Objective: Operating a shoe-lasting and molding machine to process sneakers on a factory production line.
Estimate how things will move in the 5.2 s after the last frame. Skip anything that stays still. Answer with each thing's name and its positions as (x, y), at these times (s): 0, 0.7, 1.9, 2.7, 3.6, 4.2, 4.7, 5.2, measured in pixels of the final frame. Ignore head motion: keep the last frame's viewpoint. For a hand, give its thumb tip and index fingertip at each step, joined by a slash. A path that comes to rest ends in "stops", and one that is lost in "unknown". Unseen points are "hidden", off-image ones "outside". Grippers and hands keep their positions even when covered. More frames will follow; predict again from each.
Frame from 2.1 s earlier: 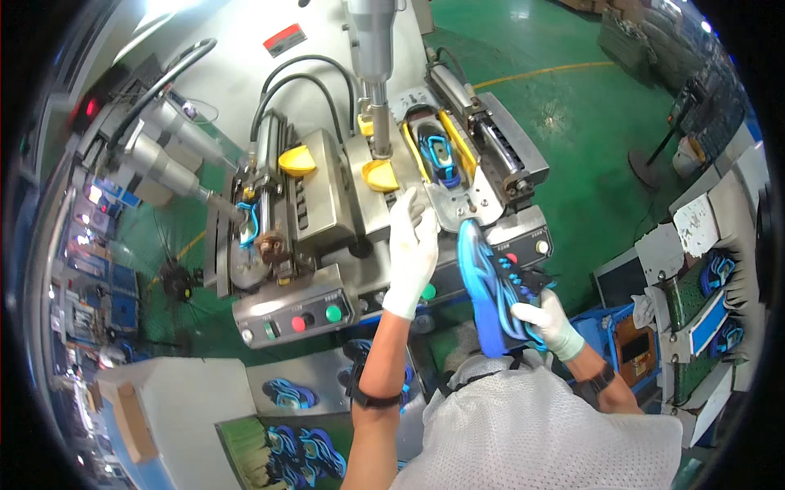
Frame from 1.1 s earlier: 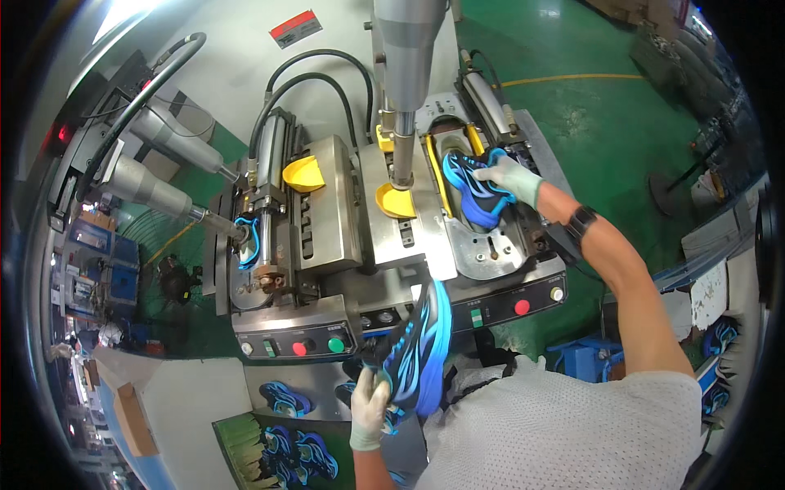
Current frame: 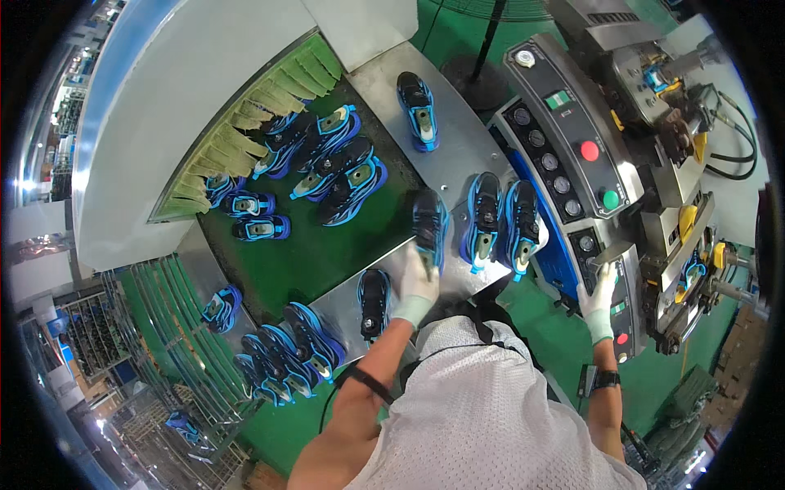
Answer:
black and blue sneaker: (428, 227) (453, 239) stops
black and blue sneaker: (656, 81) hidden (609, 86) (533, 138) (412, 247) (411, 273) stops
black and blue sneaker: (482, 220) (483, 216) (657, 289) (683, 118) (639, 104) (660, 139) stops
black and blue sneaker: (353, 190) (364, 203) (487, 240) stops
black and blue sneaker: (315, 337) (315, 337) (315, 337) (315, 337) (315, 337) (315, 337) (315, 326) (345, 307)
left hand: (436, 268)/(409, 244) (351, 197)/(345, 195) (617, 98)/(607, 65) (521, 160)/(496, 131) (431, 269)/(403, 269) (426, 306)/(391, 298) (319, 335)/(297, 341) (366, 311)/(346, 302)
right hand: (581, 287)/(607, 263) (475, 241)/(486, 223) (649, 326)/(640, 290) (652, 122)/(647, 115) (638, 75)/(634, 74) (556, 196)/(570, 166) (537, 282)/(546, 256) (516, 291)/(524, 268)

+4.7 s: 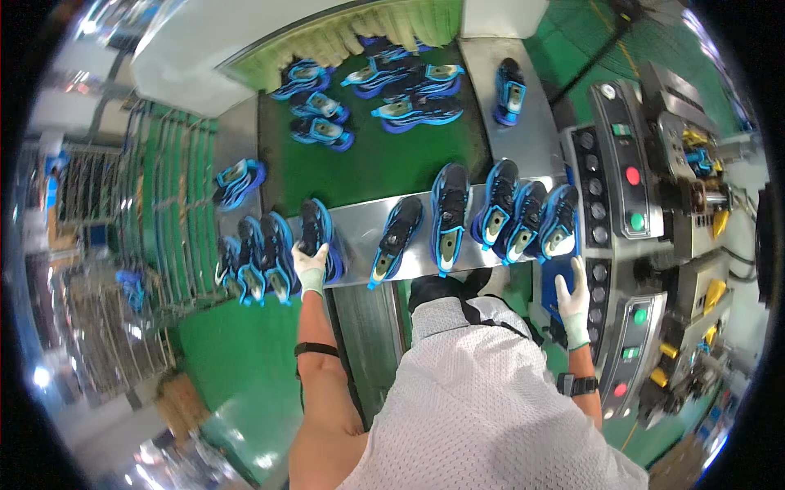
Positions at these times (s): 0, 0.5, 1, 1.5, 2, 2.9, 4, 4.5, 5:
black and blue sneaker: (693, 355) (693, 355) (693, 355) (693, 355) (693, 355) (693, 355) (693, 355) (682, 334) (656, 313)
black and blue sneaker: (449, 214) (449, 214) (459, 200) (331, 209) (311, 237) hidden hidden hidden hidden
black and blue sneaker: (321, 132) (321, 132) (321, 132) (321, 132) (321, 132) (484, 180) (605, 417) (603, 421) (710, 368)
black and blue sneaker: (319, 239) (370, 221) stops
left hand: (319, 248)/(293, 246) (389, 233)/(373, 215) (463, 204)/(452, 186) (311, 217)/(299, 204) (311, 232)/(294, 218) (505, 210)/(507, 201) (679, 337)/(686, 314) (677, 321)/(684, 312) (638, 275)/(639, 258)
right hand: (558, 277)/(574, 258) (537, 278)/(550, 260) (551, 315)/(566, 303) (555, 275)/(565, 262) (548, 307)/(562, 299) (486, 250)/(514, 230) (596, 431)/(599, 421) (594, 432)/(596, 426) (683, 355)/(680, 354)

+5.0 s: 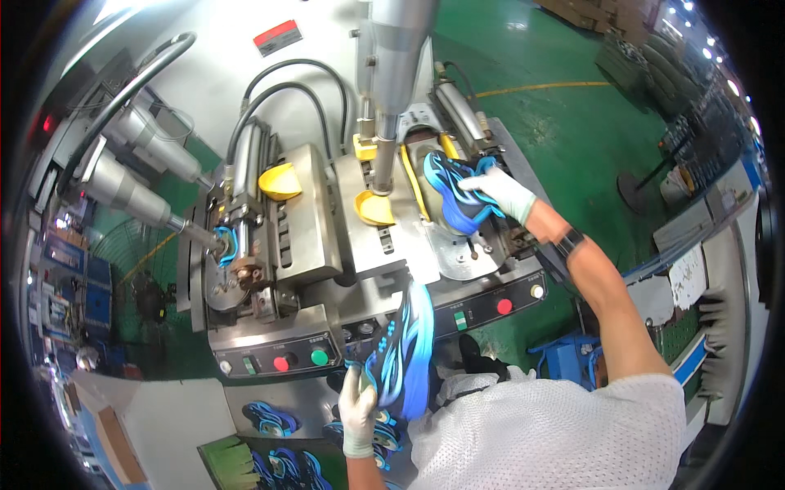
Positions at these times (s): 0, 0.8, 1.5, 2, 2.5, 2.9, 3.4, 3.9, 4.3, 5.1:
black and blue sneaker: (402, 353) (371, 471) (372, 465) (367, 464) (364, 460) (364, 471) (467, 445) (676, 401) (692, 375) hidden
black and blue sneaker: (460, 190) (444, 176) stops
black and blue sneaker: outside outside outside outside outside (370, 488) (426, 453) (694, 373) (693, 345) hidden
left hand: (369, 388)/(359, 362) (388, 472)/(367, 483) outside (385, 484)/(374, 484) (386, 486)/(371, 489) (391, 478)/(390, 482) (429, 458)/(422, 462) (650, 374)/(653, 336) (680, 362)/(680, 333) outside
right hand: (466, 188)/(468, 183) (439, 177)/(444, 169) (405, 453)/(381, 433) (392, 460)/(367, 448) (400, 465)/(379, 439) (388, 470)/(383, 449) (483, 455)/(487, 437) (665, 418)/(673, 410) (711, 359)/(719, 362) (393, 449)/(378, 427)

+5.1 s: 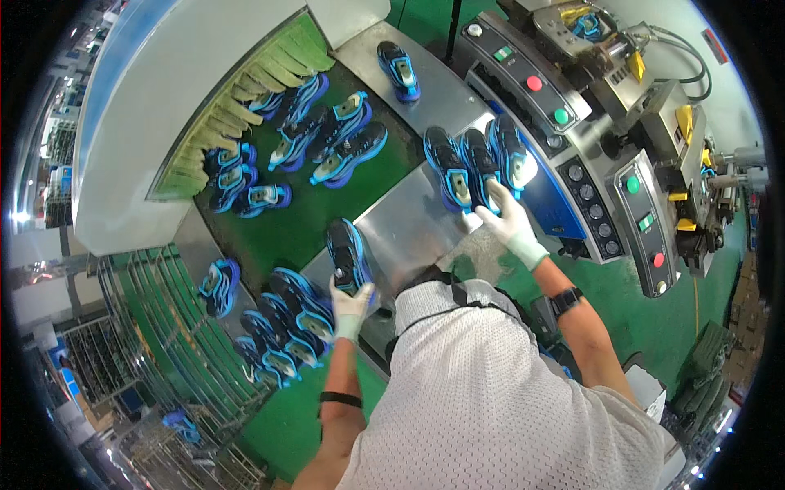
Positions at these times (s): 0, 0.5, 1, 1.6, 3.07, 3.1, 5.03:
black and blue sneaker: (446, 168) (446, 176) (578, 267) (454, 201) (647, 147) (651, 153) (568, 26)
black and blue sneaker: (586, 24) (586, 24) (586, 24) (586, 24) (586, 24) (586, 24) (394, 227)
black and blue sneaker: (348, 257) (373, 205) (482, 218) (333, 294) hidden hidden (330, 309)
left hand: (369, 286)/(338, 275) (375, 233)/(365, 245) (460, 246)/(457, 233) (340, 309)/(311, 312) (585, 25)/(570, 10) (579, 18)/(564, 2) (424, 241)/(389, 247)
right hand: (480, 210)/(492, 182) (454, 187)/(462, 186) (569, 294)/(569, 299) (460, 226)/(468, 214) (668, 180)/(636, 151) (672, 184)/(641, 155) (566, 46)/(565, 42)

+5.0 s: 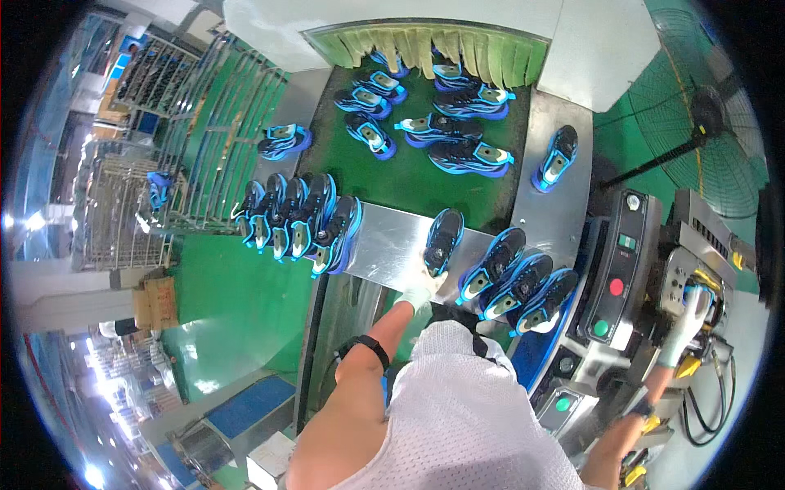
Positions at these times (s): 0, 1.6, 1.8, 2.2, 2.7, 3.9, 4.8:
black and blue sneaker: (697, 298) hidden hidden hidden hidden hidden (724, 323)
black and blue sneaker: (442, 243) (419, 458) outside outside outside stops
black and blue sneaker: (493, 263) outside outside outside outside stops
black and blue sneaker: (370, 135) hidden hidden hidden hidden (396, 140) outside
left hand: (442, 275)/(420, 249) (407, 450)/(425, 452) outside outside (438, 419)/(461, 418) (391, 147)/(388, 144) (600, 478)/(619, 471)
right hand: (676, 306)/(682, 302) (354, 475)/(351, 478) (307, 485)/(296, 485) outside outside (489, 303)/(510, 291) (494, 483)/(497, 469)

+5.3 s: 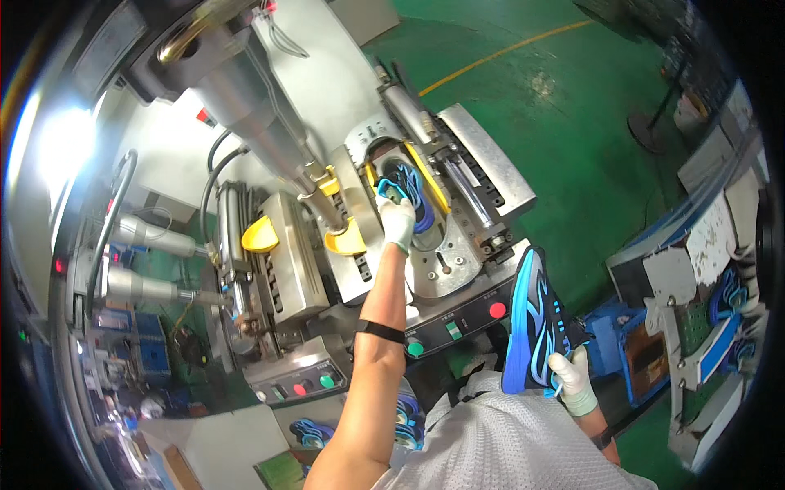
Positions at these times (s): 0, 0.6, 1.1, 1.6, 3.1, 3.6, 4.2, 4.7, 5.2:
black and blue sneaker: (244, 293) (244, 293) (244, 293) (244, 293) (244, 293) (244, 293) (271, 282) (241, 362) (336, 475)
black and blue sneaker: (406, 196) (386, 414) (386, 451) (387, 441) stops
black and blue sneaker: (536, 325) (427, 193) (422, 173) stops
black and blue sneaker: (360, 470) (360, 470) (360, 470) (361, 465) (395, 335) (385, 334) (410, 336) (325, 322) (305, 252)
left hand: (407, 198)/(391, 193) (376, 445)/(369, 428) (411, 450)/(393, 457) (361, 474)/(355, 481) (258, 343)/(244, 337) (260, 348)/(243, 344) (276, 289)/(262, 287) (251, 381)/(252, 373) outside/(356, 489)
right hand: (552, 356)/(549, 332) (424, 191)/(435, 177) (416, 185)/(423, 178) (443, 333)/(414, 310) (404, 359)/(393, 335) (399, 358)/(387, 334) (412, 368)/(408, 327) (314, 336)/(315, 318) (288, 250)/(290, 249)

